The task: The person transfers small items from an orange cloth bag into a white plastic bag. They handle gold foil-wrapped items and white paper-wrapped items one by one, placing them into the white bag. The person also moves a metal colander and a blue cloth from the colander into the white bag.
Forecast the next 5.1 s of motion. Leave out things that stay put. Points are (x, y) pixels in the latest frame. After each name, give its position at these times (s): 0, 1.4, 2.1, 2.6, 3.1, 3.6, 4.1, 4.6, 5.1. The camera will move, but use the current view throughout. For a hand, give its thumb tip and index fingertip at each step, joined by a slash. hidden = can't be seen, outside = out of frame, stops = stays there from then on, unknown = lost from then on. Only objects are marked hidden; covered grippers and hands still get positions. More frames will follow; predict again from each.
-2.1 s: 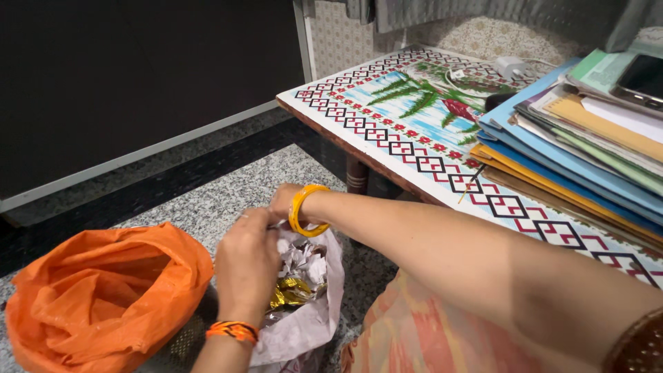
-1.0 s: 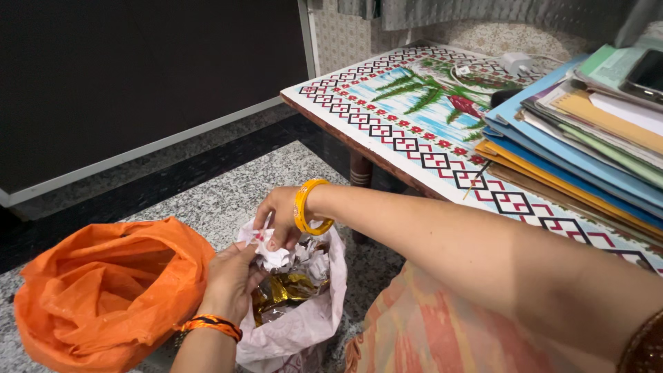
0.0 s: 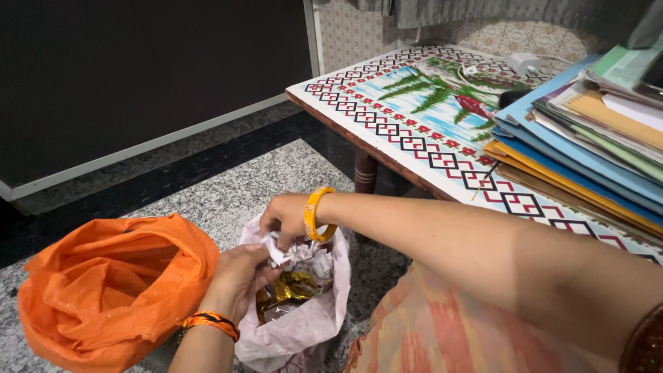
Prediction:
orange cloth bag: (116, 288) (116, 288) (116, 288) (116, 288) (116, 288) (116, 288) (116, 288) (116, 288) (133, 293)
crumpled white paper: (276, 251) (264, 243) (249, 239) (221, 219) (248, 235) (248, 228) (220, 227) hidden hidden
left hand: (265, 250)/(271, 248) (262, 234)/(265, 236) (240, 232)/(244, 236) (234, 228)/(237, 239) (257, 241)/(261, 242) (241, 222)/(251, 240) (216, 214)/(225, 235) (218, 235)/(210, 229) (103, 284)/(81, 265)
right hand: (284, 253)/(263, 241) (270, 240)/(276, 239) (252, 228)/(252, 223) (213, 207)/(214, 201) (258, 233)/(254, 224) (261, 233)/(266, 240) (221, 222)/(227, 216) (258, 229)/(250, 206) (132, 284)/(118, 285)

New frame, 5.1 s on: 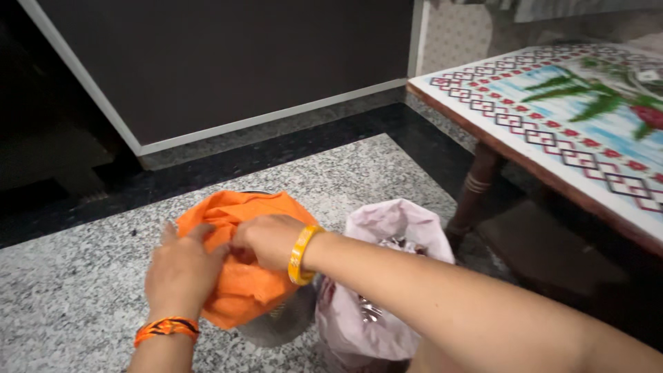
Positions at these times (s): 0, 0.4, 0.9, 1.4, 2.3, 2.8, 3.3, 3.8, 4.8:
orange cloth bag: (247, 261) (254, 241) (267, 235) (258, 229) (258, 254) (234, 254) (234, 254) (234, 254) (243, 251)
pink and white wrapper: hidden hidden hidden hidden (323, 215) (382, 222) (379, 233) hidden hidden
left hand: (223, 248)/(206, 226) (216, 236)/(209, 192) (236, 209)/(227, 162) (219, 203)/(201, 159) (260, 228)/(247, 204) (383, 255)/(372, 230) (386, 241)/(372, 227) (373, 233)/(364, 226) (218, 227)/(224, 199)
right hand: (248, 253)/(236, 251) (245, 259)/(253, 253) (243, 248)/(233, 244) (221, 251)/(211, 224) (318, 229)/(308, 228) (396, 242)/(371, 230) (393, 246)/(373, 239) (375, 219)/(368, 213) (243, 219)/(233, 220)

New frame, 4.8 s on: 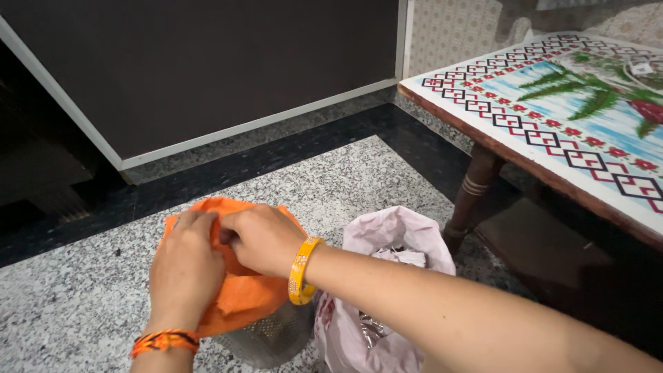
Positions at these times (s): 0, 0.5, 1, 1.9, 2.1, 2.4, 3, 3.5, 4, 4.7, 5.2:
orange cloth bag: (236, 271) (234, 257) (265, 245) (247, 250) (243, 259) (239, 268) (220, 280) (220, 280) (220, 280) (237, 272) (232, 255)
small white and gold wrapper: hidden hidden hidden (242, 246) (239, 251) (263, 225) (350, 234) hidden hidden hidden hidden
left hand: (208, 246)/(213, 216) (173, 255)/(185, 198) (260, 238)/(263, 181) (201, 238)/(193, 185) (189, 240)/(183, 205) (206, 268)/(196, 225) (272, 238)/(264, 202) (367, 275)/(350, 254) (321, 232)/(314, 223) (196, 263)/(198, 245) (171, 261)/(172, 197)
right hand: (234, 237)/(224, 238) (250, 261)/(232, 251) (240, 235)/(246, 214) (240, 252)/(239, 245) (242, 258)/(244, 249) (262, 223)/(264, 217) (350, 230)/(350, 222) (376, 257)/(362, 247) (343, 234)/(329, 199) (288, 241)/(271, 222) (285, 284)/(281, 280)

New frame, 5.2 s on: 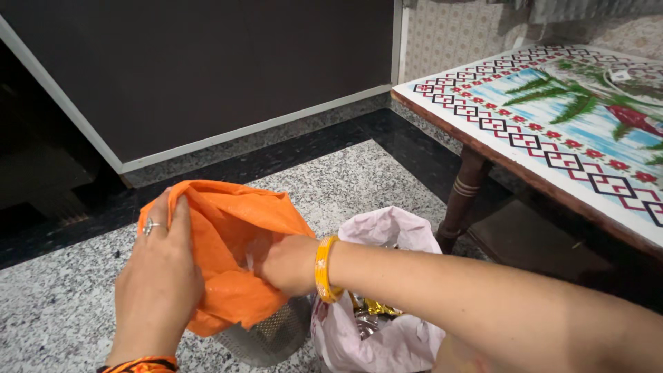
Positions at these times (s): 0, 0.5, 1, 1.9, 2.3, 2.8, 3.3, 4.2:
orange cloth bag: (233, 254) (246, 255) (244, 242) (239, 241) (228, 279) (249, 281) (222, 284) (240, 284)
white paper scraps with yellow bit: hidden hidden hidden hidden (248, 248) (330, 235) hidden hidden
left hand: (175, 259)/(175, 198) (232, 258)/(235, 195) (217, 237)/(216, 175) (212, 229)/(194, 166) (187, 258)/(173, 231) (221, 252)/(212, 219) (357, 261)/(347, 238) (204, 266)/(203, 248)
right hand: (285, 282)/(281, 279) (250, 262)/(253, 253) (240, 246)/(244, 246) (225, 248)/(228, 247) (232, 245)/(225, 243) (319, 238)/(308, 236) (362, 246)/(353, 238) (256, 268)/(242, 263)

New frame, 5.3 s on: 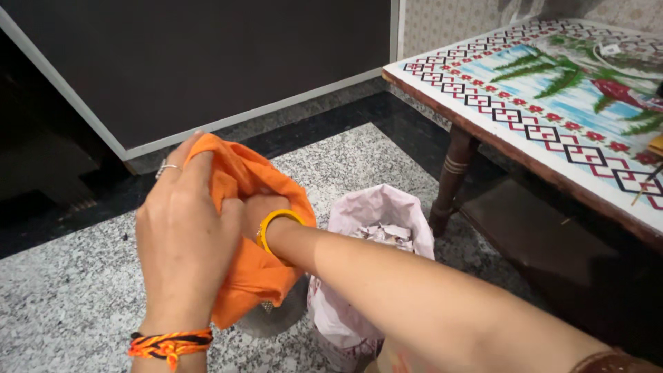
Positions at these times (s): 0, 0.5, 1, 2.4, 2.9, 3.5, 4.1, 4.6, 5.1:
orange cloth bag: (249, 228) (230, 232) (233, 237) (235, 228) (217, 233) (206, 224) (277, 214) (233, 177) (309, 151)
left hand: (224, 200)/(210, 156) (197, 201)/(173, 166) (204, 209)/(182, 171) (206, 195)/(181, 159) (184, 199)/(161, 171) (141, 198)/(105, 171) (224, 181)/(183, 150) (183, 179)/(136, 168) (299, 164)/(284, 129)
right hand: (238, 218)/(245, 221) (226, 245)/(233, 222) (223, 241)/(222, 238) (208, 252)/(205, 239) (219, 249)/(216, 243) (224, 229)/(219, 219) (340, 148)/(342, 141) (358, 188)/(347, 184) (333, 159)/(339, 121)

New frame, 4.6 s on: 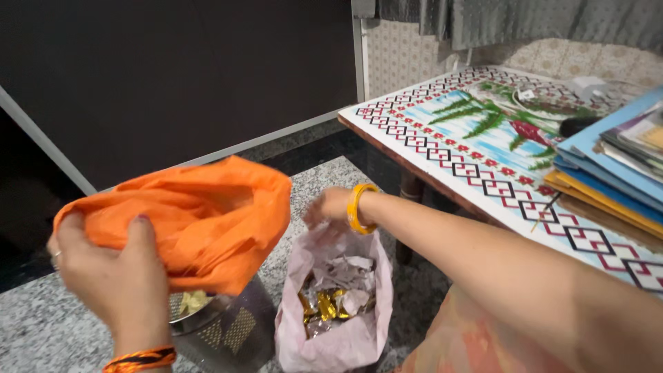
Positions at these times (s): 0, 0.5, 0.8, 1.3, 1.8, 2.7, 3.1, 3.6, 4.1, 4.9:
orange cloth bag: (186, 223) (267, 192) (274, 228) (282, 248) (274, 248) stops
yellow paper scrap: (193, 303) (193, 303) (193, 303) (193, 303) (193, 303) (208, 316) (195, 271) (210, 260) (225, 248) hidden
left hand: (136, 227)/(89, 219) (257, 205)/(242, 173) (264, 224)/(256, 202) (277, 241)/(271, 240) (171, 264)/(180, 249) (173, 286)/(175, 274) (195, 268)/(192, 255) (191, 232)/(204, 229) (186, 215)/(228, 237) (257, 213)/(301, 230)
right hand: (313, 225)/(305, 221) (292, 197)/(298, 162) (291, 213)/(284, 189) (287, 237)/(288, 223) (202, 257)/(194, 246) (215, 301)/(211, 303) (199, 264)/(195, 252) (196, 252)/(186, 227) (255, 261)/(242, 237) (301, 253)/(297, 252)

